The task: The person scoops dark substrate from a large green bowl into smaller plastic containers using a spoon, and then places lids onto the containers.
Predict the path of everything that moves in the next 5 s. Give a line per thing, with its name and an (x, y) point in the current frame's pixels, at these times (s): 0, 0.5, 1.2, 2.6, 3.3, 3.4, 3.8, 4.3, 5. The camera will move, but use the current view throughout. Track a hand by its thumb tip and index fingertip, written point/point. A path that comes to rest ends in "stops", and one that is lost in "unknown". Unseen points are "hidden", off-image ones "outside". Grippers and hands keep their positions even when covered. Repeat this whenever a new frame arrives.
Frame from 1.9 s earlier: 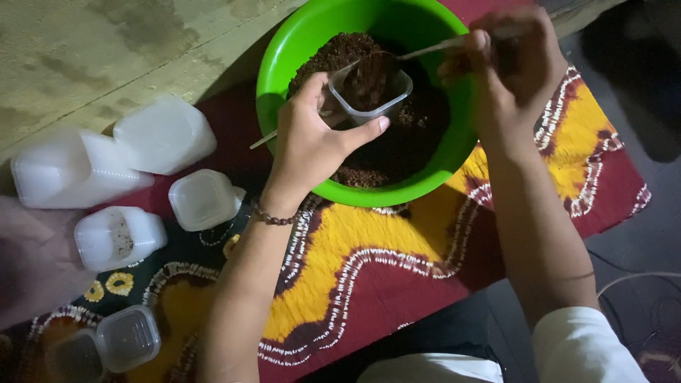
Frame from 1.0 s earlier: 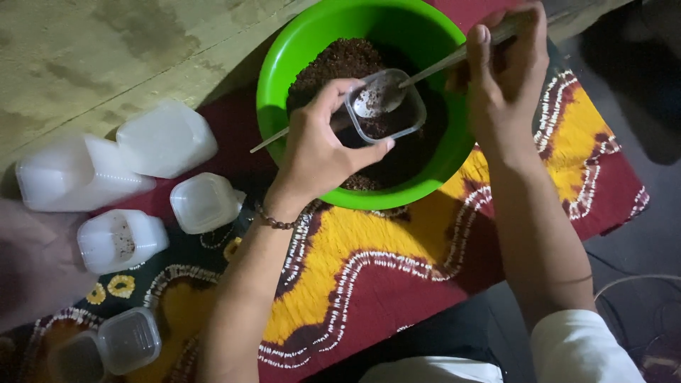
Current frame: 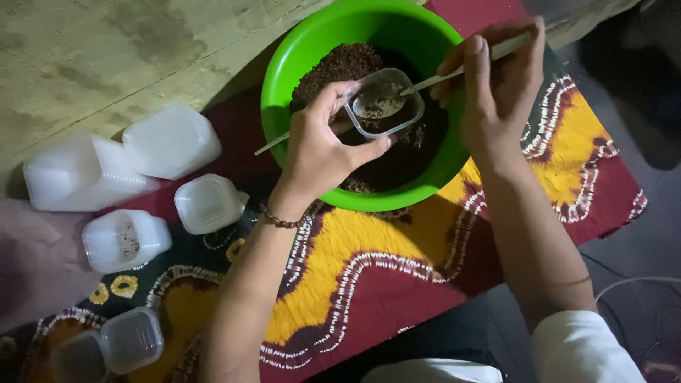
small clear plastic container with substrate: (383, 103) (382, 99) (386, 104) (374, 94) (341, 75) (342, 75) (343, 76) (339, 79) (373, 99)
long metal spoon: (436, 80) (434, 77) (444, 82) (436, 75) (454, 64) (430, 99) (427, 101) (446, 84) (447, 69)
left hand: (389, 139)/(364, 88) (387, 134)/(366, 88) (390, 142)/(366, 89) (377, 130)/(348, 78) (355, 110)/(312, 64) (355, 109)/(315, 64) (357, 109)/(315, 65) (354, 112)/(317, 70) (382, 132)/(354, 89)
right hand: (472, 39)/(482, 44) (471, 43)/(481, 41) (489, 38)/(491, 38) (474, 44)/(485, 48) (439, 65)/(440, 69) (426, 76)/(431, 79) (431, 72)/(434, 73) (465, 38)/(473, 40) (481, 23)/(487, 33)

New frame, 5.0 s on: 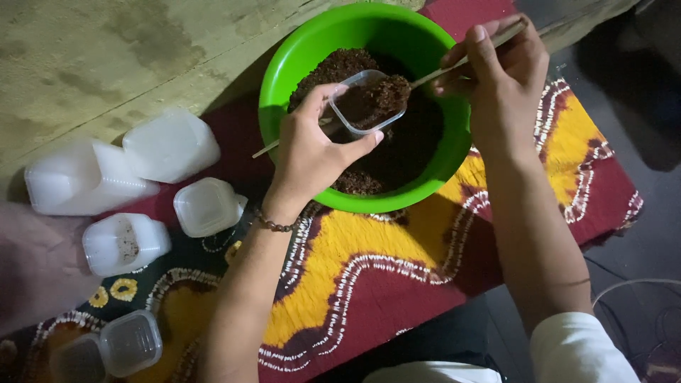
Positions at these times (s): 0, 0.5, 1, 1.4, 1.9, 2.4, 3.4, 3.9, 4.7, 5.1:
small clear plastic container with substrate: (368, 102) (368, 103) (367, 102) (368, 100) (370, 100) (374, 103) (276, 262) (269, 261) (281, 264) (270, 263)
long metal spoon: (441, 72) (431, 73) (430, 79) (422, 91) (431, 94) (459, 72) (304, 235) (299, 241) (297, 245) (294, 254)
left hand: (378, 135)/(350, 93) (376, 136)/(355, 94) (375, 139)/(356, 106) (381, 136)/(354, 92) (380, 134)/(353, 89) (378, 136)/(356, 87) (295, 286)/(257, 249) (284, 283)/(253, 246) (298, 291)/(266, 248) (290, 281)/(255, 250)
right hand: (473, 28)/(479, 37) (467, 40)/(479, 49) (464, 70)/(479, 71) (454, 92)/(472, 101) (474, 114)/(475, 109) (529, 72)/(532, 67) (328, 210)/(339, 205) (325, 215)/(325, 207) (315, 223)/(321, 227) (335, 240)/(325, 234)

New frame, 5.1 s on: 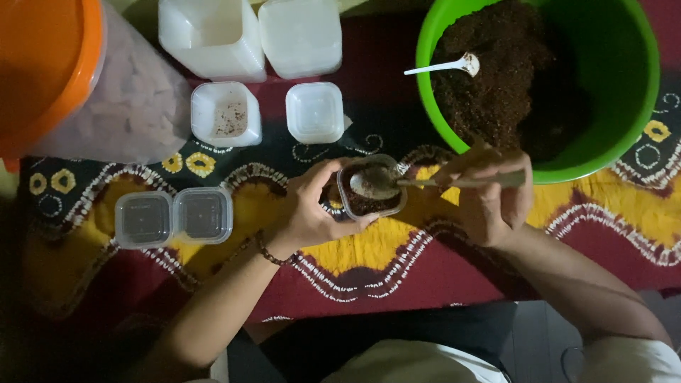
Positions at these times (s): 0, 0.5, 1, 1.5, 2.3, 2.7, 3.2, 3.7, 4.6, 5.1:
small clear plastic container with substrate: (371, 188) (369, 186) (370, 185) (370, 185) (370, 183) (372, 192) (372, 192) (373, 196) (377, 203) (383, 216)
long metal spoon: (428, 183) (420, 193) (422, 192) (421, 184) (424, 185) (424, 186) (426, 187) (432, 187) (432, 194) (441, 189)
left hand: (384, 213)/(363, 169) (375, 217)/(357, 168) (382, 211)/(362, 169) (378, 209)/(358, 165) (377, 211)/(358, 167) (377, 221)/(364, 171) (376, 223)/(361, 168) (373, 230)/(362, 175) (379, 239)/(371, 180) (376, 247)/(378, 185)
right hand: (486, 182)/(475, 174) (464, 204)/(454, 197) (457, 212)/(454, 201) (464, 199)/(456, 192) (463, 202)/(453, 189) (467, 190)/(456, 190) (474, 187)/(464, 189) (481, 181)/(478, 176) (487, 170)/(473, 180) (496, 167)/(480, 175)

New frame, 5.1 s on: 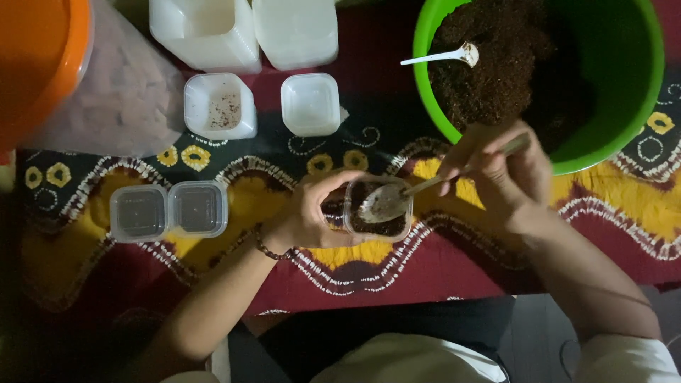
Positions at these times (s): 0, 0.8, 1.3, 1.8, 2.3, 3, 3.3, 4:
small clear plastic container with substrate: (379, 209) (388, 233) (389, 234) (377, 208) (365, 199) stops
long metal spoon: (436, 181) (423, 196) (417, 198) (415, 186) (397, 187) stops
left hand: (371, 240)/(374, 178) (375, 258)/(386, 211) (374, 256)/(377, 206) (377, 236)/(379, 185) (333, 207)/(363, 167) (378, 243)/(373, 159) (377, 232)/(371, 159) (370, 233)/(365, 156)
right hand: (492, 158)/(476, 167) (440, 164)/(427, 169) (419, 176)/(412, 178) (448, 156)/(434, 155) (429, 156)/(419, 154) (434, 154)/(422, 157) (427, 161)/(423, 164) (421, 158)/(421, 162)

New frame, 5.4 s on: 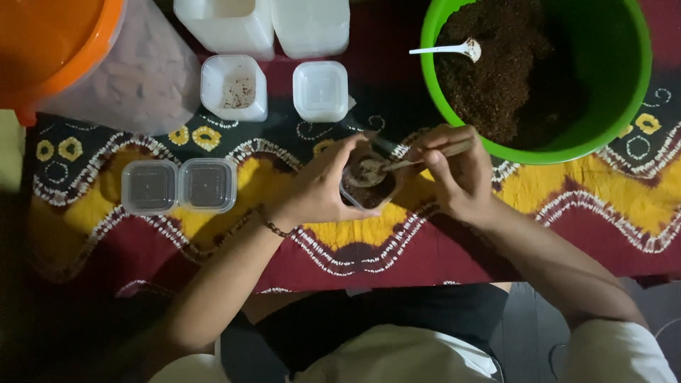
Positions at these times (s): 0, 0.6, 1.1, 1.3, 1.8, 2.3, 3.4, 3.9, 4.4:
long metal spoon: (410, 162) (406, 168) (405, 181) (402, 181) (408, 179) (408, 190) (413, 175) (412, 172) (432, 176)
left hand: (383, 211)/(373, 135) (384, 203)/(366, 121) (366, 199)/(367, 125) (368, 193)/(365, 124) (370, 190)/(362, 120) (380, 205)/(371, 117) (372, 191)/(363, 119) (384, 205)/(362, 117) (384, 202)/(369, 130)
right hand: (432, 149)/(430, 147) (418, 167)/(424, 168) (414, 199)/(418, 189) (409, 205)/(413, 193) (422, 203)/(423, 190) (417, 212)/(418, 200) (427, 196)/(433, 204) (443, 201)/(437, 192) (444, 182)/(433, 174)

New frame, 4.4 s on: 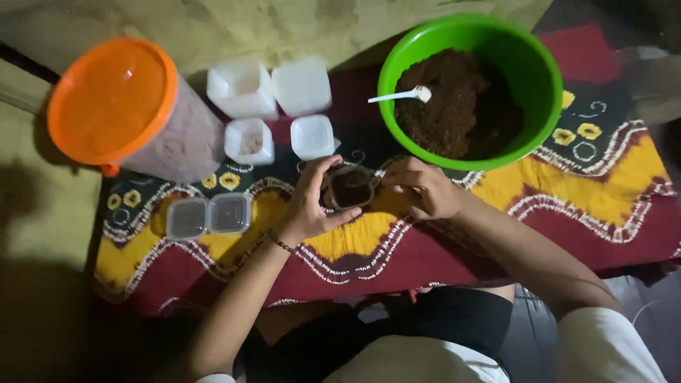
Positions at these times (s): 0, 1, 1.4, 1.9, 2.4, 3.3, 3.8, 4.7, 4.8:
long metal spoon: (385, 183) (543, 87) (492, 84) (528, 112) (565, 138) stops
large green plastic bowl: (469, 91) (469, 91) (469, 91) (463, 91) (463, 92) (521, 117) stops
left hand: (359, 212)/(339, 157) (379, 66)/(369, 64) (380, 74)/(377, 66) (381, 74)/(374, 65) (380, 73)/(374, 67) (422, 95)/(421, 90) (344, 223)/(320, 160) (342, 212)/(316, 157) (343, 213)/(317, 157)
right hand: (394, 186)/(385, 181) (565, 71)/(557, 84) (484, 82)/(483, 91) (480, 117)/(485, 84) (521, 108)/(556, 81) (623, 128)/(660, 97) (392, 221)/(394, 174) (357, 212)/(348, 150) (359, 216)/(350, 152)

